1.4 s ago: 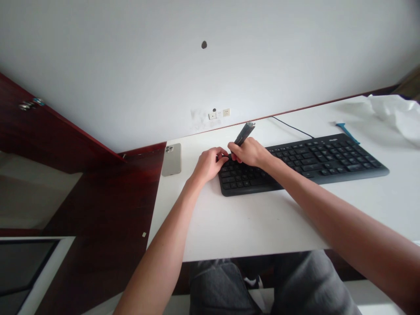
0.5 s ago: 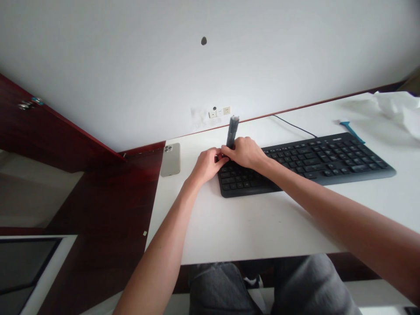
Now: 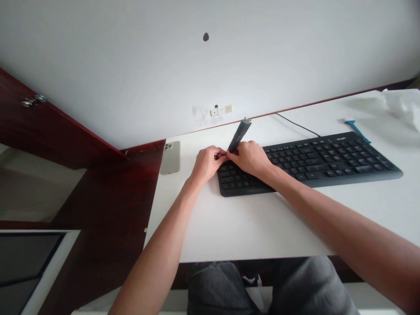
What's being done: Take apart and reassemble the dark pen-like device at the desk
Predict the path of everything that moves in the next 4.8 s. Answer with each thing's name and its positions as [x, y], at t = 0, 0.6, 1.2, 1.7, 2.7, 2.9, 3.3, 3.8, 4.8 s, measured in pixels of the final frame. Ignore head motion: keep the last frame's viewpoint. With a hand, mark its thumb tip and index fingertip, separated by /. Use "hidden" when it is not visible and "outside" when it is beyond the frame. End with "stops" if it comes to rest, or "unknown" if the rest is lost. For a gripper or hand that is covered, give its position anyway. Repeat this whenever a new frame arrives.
dark pen-like device: [240, 135] [238, 135] [250, 130] [253, 130] [250, 131] stops
small black keycap: hidden hidden hidden [210, 150] hidden hidden [210, 150] [203, 143] [209, 141]
left hand: [228, 157]/[228, 157] [228, 157]/[228, 157] [227, 158]/[228, 157] [201, 147]/[202, 147] [216, 145]/[218, 146] [217, 141]/[217, 141] [211, 147]/[211, 142] [210, 145]/[210, 146] [214, 140]/[219, 133]

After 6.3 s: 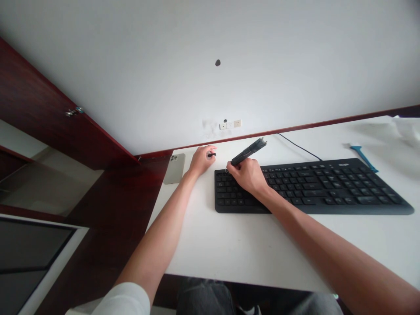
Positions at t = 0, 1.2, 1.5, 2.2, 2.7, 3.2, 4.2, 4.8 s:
dark pen-like device: [249, 151] [253, 152] [252, 149] [248, 148] [244, 150] [241, 150] [219, 152] [216, 155]
left hand: [212, 157]/[217, 149] [226, 162]/[224, 167] [226, 163]/[225, 167] [229, 171]/[230, 173] [228, 171]/[230, 172] [227, 171]/[229, 173] [221, 158]/[220, 159] [220, 155]/[220, 161]
right hand: [230, 165]/[241, 174] [227, 159]/[232, 171] [230, 156]/[233, 171] [237, 159]/[244, 171] [234, 162]/[244, 171] [232, 163]/[242, 173] [219, 165]/[229, 172] [221, 162]/[229, 175]

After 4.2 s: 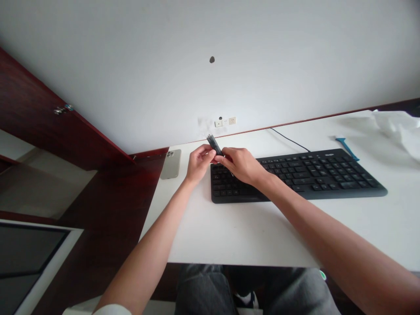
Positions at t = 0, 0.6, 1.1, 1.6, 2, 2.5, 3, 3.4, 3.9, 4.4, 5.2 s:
dark pen-like device: [215, 145] [212, 148] [224, 139] [238, 132] [231, 136] [227, 140] [232, 142] [228, 146] [229, 145] [228, 148] [230, 149]
left hand: [217, 150]/[216, 152] [216, 148]/[216, 155] [217, 151]/[216, 157] [226, 160]/[227, 153] [222, 159]/[223, 155] [223, 162]/[223, 157] [226, 163]/[226, 159] [226, 164]/[225, 161] stops
right hand: [215, 158]/[225, 164] [217, 154]/[225, 167] [226, 144]/[227, 157] [230, 138]/[230, 147] [222, 148]/[227, 152] [221, 154]/[224, 154] [232, 163]/[232, 161] stops

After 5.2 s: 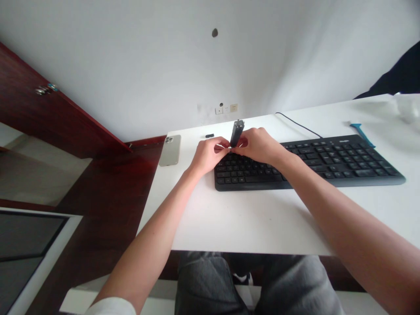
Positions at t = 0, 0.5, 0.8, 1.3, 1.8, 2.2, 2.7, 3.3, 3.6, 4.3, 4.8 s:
dark pen-like device: [236, 134] [237, 131] [239, 133] [242, 129] [240, 129] [242, 130] [246, 134] [249, 131] [248, 130] [245, 129] [241, 127]

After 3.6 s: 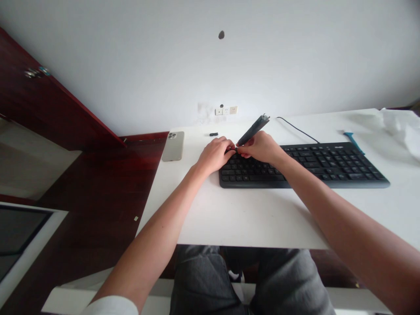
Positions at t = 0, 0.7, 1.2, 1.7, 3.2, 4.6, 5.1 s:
dark pen-like device: [253, 130] [251, 129] [247, 128] [241, 127] [242, 130] [241, 131] [246, 131]
right hand: [241, 152]/[241, 152] [242, 151]/[243, 151] [238, 153]/[240, 150] [238, 152]/[240, 150] [234, 149]/[233, 150] stops

